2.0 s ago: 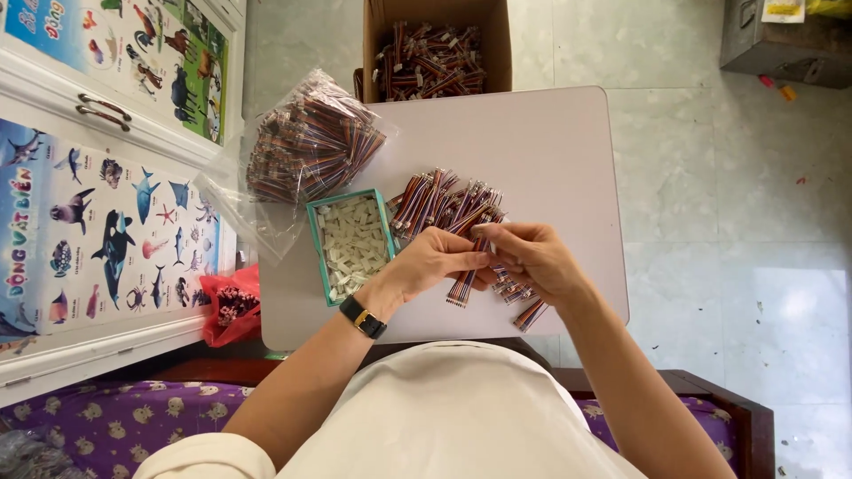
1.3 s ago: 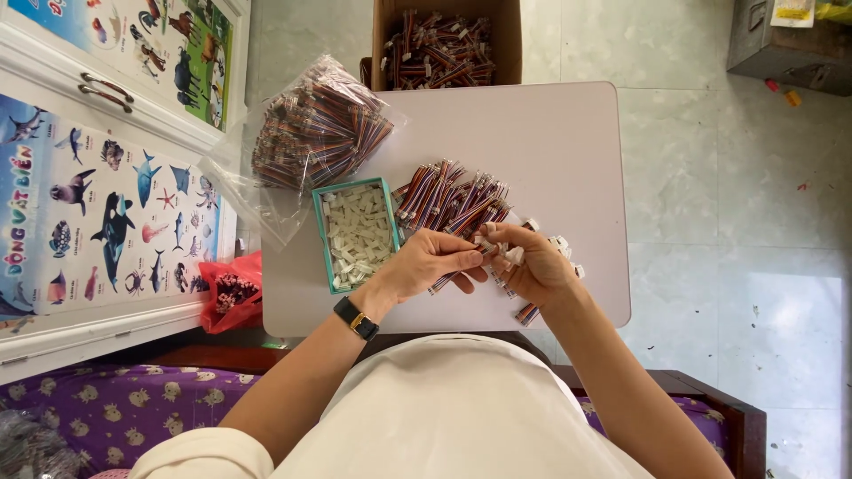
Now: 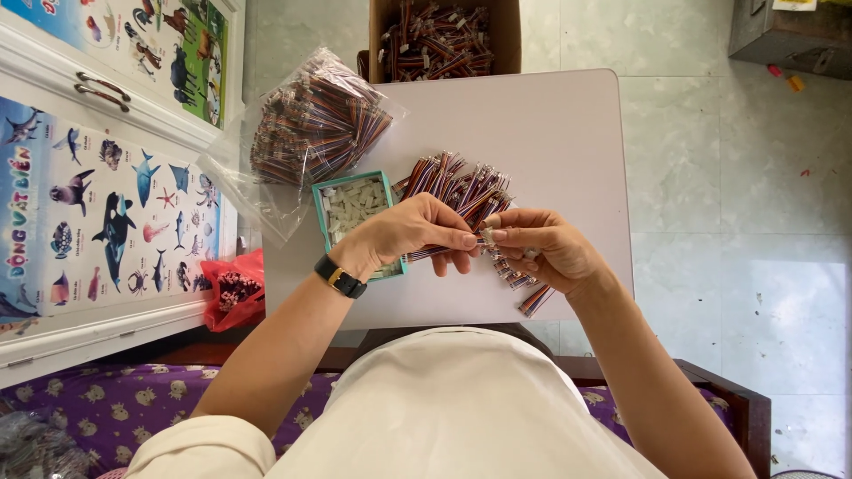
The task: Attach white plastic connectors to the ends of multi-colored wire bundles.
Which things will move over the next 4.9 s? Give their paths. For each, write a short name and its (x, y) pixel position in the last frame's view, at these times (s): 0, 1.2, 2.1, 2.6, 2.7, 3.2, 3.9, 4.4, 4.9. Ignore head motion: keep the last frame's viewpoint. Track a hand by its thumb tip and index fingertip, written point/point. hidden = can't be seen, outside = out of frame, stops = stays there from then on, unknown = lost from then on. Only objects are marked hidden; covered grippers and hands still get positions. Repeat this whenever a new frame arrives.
multi-colored wire bundle: (439, 249) (445, 243) (447, 240) (449, 239) (452, 237) (450, 235) (530, 244) hidden hidden
small white plastic connector: (487, 237) (481, 236) (483, 233) (479, 232) (483, 232) (478, 230) (554, 235) hidden hidden
left hand: (474, 247)/(476, 250) (477, 248)/(473, 249) (479, 245)/(473, 249) (479, 243)/(475, 251) (481, 240)/(477, 248) (472, 238)/(473, 254) (459, 243)/(450, 249) (480, 237)/(490, 231) (486, 229)/(493, 228)
right hand: (501, 236)/(491, 219) (491, 235)/(489, 226) (494, 233)/(490, 224) (488, 235)/(489, 227) (489, 237)/(488, 225) (480, 238)/(482, 226) (550, 221)/(557, 222) (482, 248)/(477, 250) (478, 252)/(472, 258)

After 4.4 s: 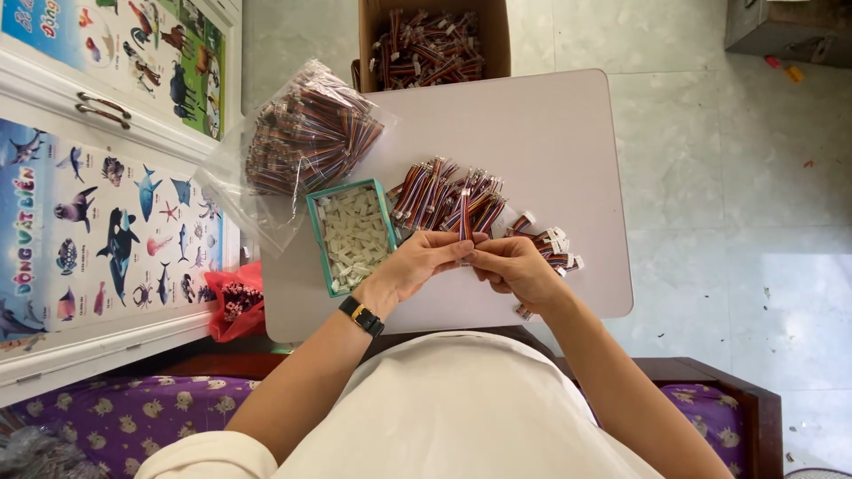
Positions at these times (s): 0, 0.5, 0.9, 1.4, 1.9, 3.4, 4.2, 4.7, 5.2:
multi-colored wire bundle: (466, 226) (467, 217) (461, 266) (438, 262) (443, 273) (428, 266) (431, 262) (445, 251) (446, 248)
left hand: (471, 245)/(481, 238) (476, 236)/(482, 235) (483, 236)/(493, 236) (462, 241)/(469, 245) (467, 254)/(477, 258) (465, 260)/(466, 263) (469, 265)/(470, 264) (474, 258)/(473, 266) (471, 250)/(472, 262)
right hand: (474, 254)/(469, 256) (469, 259)/(464, 266) (503, 232)/(491, 233) (497, 236)/(473, 220) (484, 247)/(477, 231) (488, 251)/(480, 231) (489, 255)/(488, 241) (481, 255)/(483, 244) (480, 252)/(483, 240)

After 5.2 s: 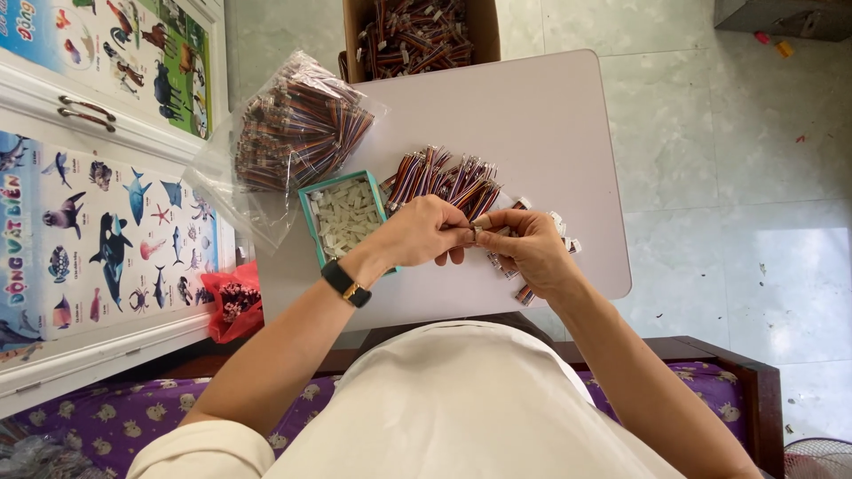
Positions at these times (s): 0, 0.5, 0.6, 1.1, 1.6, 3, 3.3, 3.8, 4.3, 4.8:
multi-colored wire bundle: (445, 237) (452, 231) (452, 229) (455, 226) (464, 224) hidden hidden hidden hidden hidden
multi-colored wire bundle: hidden hidden hidden hidden hidden (459, 202) (462, 203) (457, 229) (464, 269) (447, 257)
left hand: (470, 238)/(472, 251) (473, 239)/(469, 251) (467, 236)/(469, 251) (470, 231)/(460, 242) (464, 229)/(461, 228) (444, 218)/(435, 206) (461, 224)/(458, 216) (459, 204)/(470, 203) (480, 244)/(490, 245) (470, 228)/(478, 229)
right hand: (479, 240)/(483, 228) (480, 232)/(482, 223) (482, 232)/(484, 221) (479, 232)/(482, 220) (485, 224)/(487, 215) (477, 230)/(474, 233) (466, 207)/(463, 230) (462, 259)/(455, 262) (482, 217)/(477, 223) (499, 211)/(483, 198)

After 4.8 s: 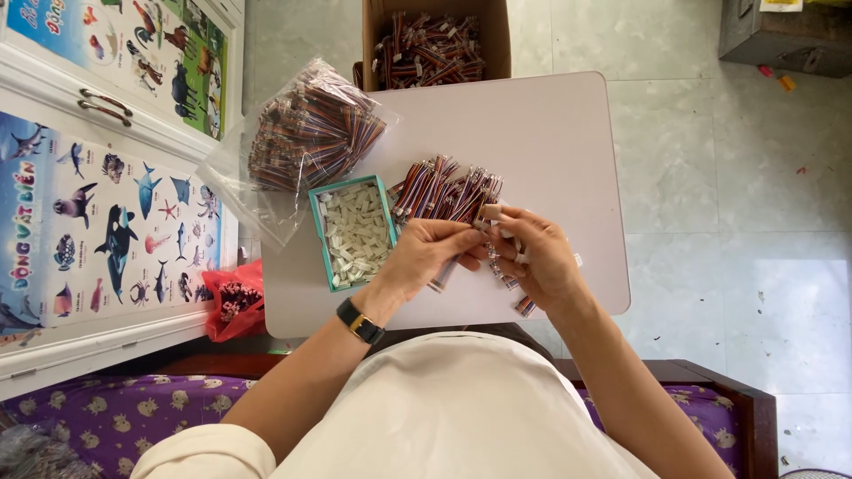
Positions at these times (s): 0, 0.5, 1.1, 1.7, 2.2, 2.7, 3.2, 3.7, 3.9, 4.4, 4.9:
multi-colored wire bundle: (451, 263) (448, 270) (444, 274) (437, 266) (439, 266) (451, 252) (455, 244) (457, 244) (465, 239) (502, 227) (576, 232)
bunch of wire bundles with white connectors: (524, 269) (524, 269) (524, 269) (524, 269) (524, 269) (524, 269) (524, 269) (524, 269) (524, 269) (524, 269) (606, 186)
small white plastic connector: (503, 232) (488, 247) (484, 250) (487, 251) (487, 251) (483, 245) (486, 240) (486, 241) (495, 237) (532, 226) hidden
left hand: (475, 237)/(483, 237) (477, 247)/(481, 254) (480, 267)/(483, 271) (476, 261)/(472, 266) (477, 261)/(476, 263) (482, 259)/(478, 263) (476, 247)/(475, 260) (479, 252)/(478, 265) (486, 247)/(485, 263) (524, 231)/(526, 248) (564, 216)/(559, 173)
right hand: (504, 221)/(489, 208) (496, 253)/(483, 225) (494, 252)/(482, 239) (495, 249)/(487, 240) (495, 255)/(492, 241) (489, 253)/(488, 245) (487, 246)/(490, 236) (484, 251)/(489, 242) (497, 243)/(497, 234) (538, 230)/(537, 224) (581, 233)/(570, 233)

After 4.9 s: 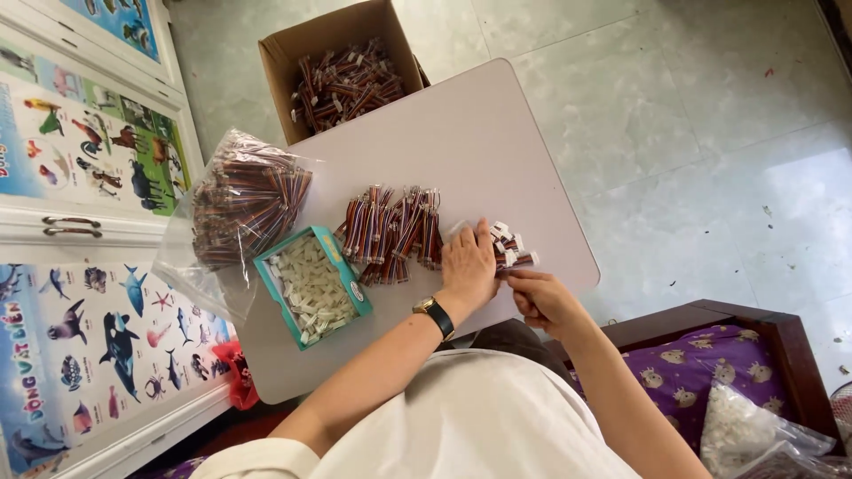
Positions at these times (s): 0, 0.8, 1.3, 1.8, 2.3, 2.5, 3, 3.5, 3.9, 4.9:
multi-colored wire bundle: (507, 274) (494, 317) hidden hidden hidden hidden hidden hidden hidden hidden
bunch of wire bundles with white connectors: (498, 250) (462, 276) (393, 189) (352, 118) hidden hidden hidden hidden hidden hidden
pile of bare-ended wire bundles: (391, 233) (391, 233) (391, 233) (391, 233) (421, 269) stops
teal box of white connectors: (313, 286) (313, 286) (313, 286) (313, 286) (313, 286) (313, 286) (313, 286) (316, 304) (310, 312) (317, 320)
left hand: (494, 260)/(480, 219) (471, 293)/(478, 253) (390, 183)/(396, 181) (466, 282)/(467, 296) (406, 262)/(368, 227) (399, 261)/(365, 229) (276, 289)/(277, 273) (264, 335)/(251, 314) (253, 339)/(244, 318) (365, 287)/(355, 289)
right hand: (511, 277)/(504, 274) (517, 325)/(521, 323) (534, 273)/(521, 271) (499, 229)/(478, 224) (493, 267)/(486, 267) (455, 298)/(461, 295) (376, 298)/(376, 298) (316, 355)/(311, 338) (276, 324)/(279, 325) (388, 281)/(380, 276)

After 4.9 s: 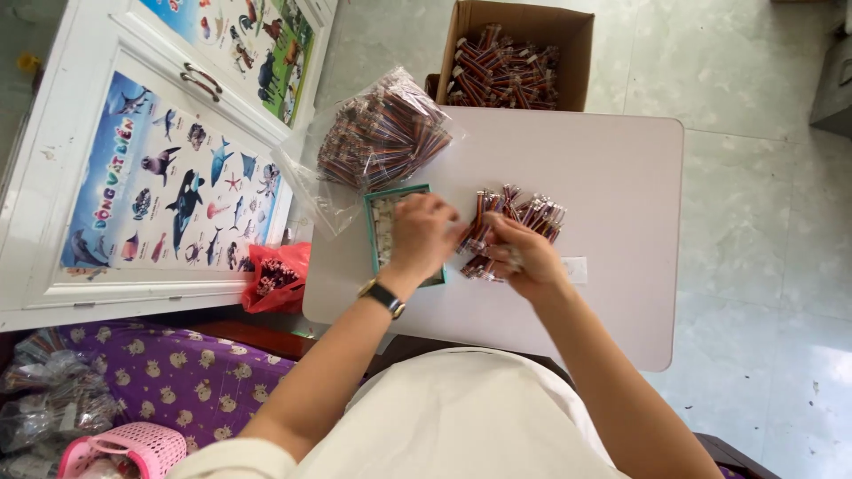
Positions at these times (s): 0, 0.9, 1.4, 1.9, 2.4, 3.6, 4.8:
multi-colored wire bundle: hidden (499, 228) (493, 286) (504, 273) (502, 290) (494, 283) (499, 279)
handful of white connectors: (513, 255) hidden hidden (569, 286) (555, 308) (580, 311) (585, 310)
left hand: (465, 222)/(454, 221) (505, 237)/(507, 241) (531, 265)/(529, 273) (533, 262)/(534, 268) (530, 286)/(532, 293) (529, 288)/(528, 291) (535, 284)/(531, 288)
right hand: (499, 221)/(487, 217) (493, 269)/(493, 271) (525, 251)/(524, 250) (565, 260)/(547, 242) (537, 279)/(531, 271) (559, 283)/(547, 267) (562, 277)/(553, 266)

